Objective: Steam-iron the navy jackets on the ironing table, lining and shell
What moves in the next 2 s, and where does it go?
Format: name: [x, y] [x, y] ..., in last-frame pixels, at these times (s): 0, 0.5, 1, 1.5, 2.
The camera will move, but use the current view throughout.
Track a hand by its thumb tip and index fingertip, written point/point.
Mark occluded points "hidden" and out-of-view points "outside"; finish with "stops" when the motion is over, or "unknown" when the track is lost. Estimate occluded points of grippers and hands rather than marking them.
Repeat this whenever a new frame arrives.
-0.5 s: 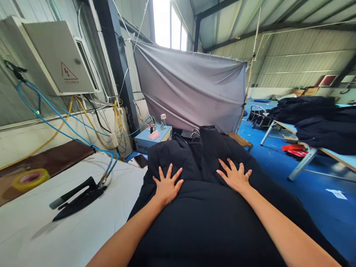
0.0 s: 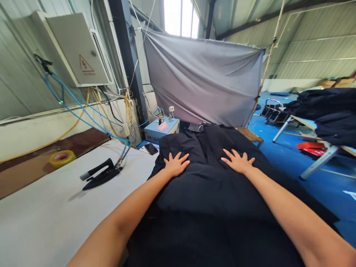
stack of navy jackets: [211, 194] [202, 161] stops
left hand: [189, 162]/[188, 155] [151, 166]/[156, 158] [87, 180]/[93, 174] [107, 184]/[109, 185] [107, 186]/[108, 187]

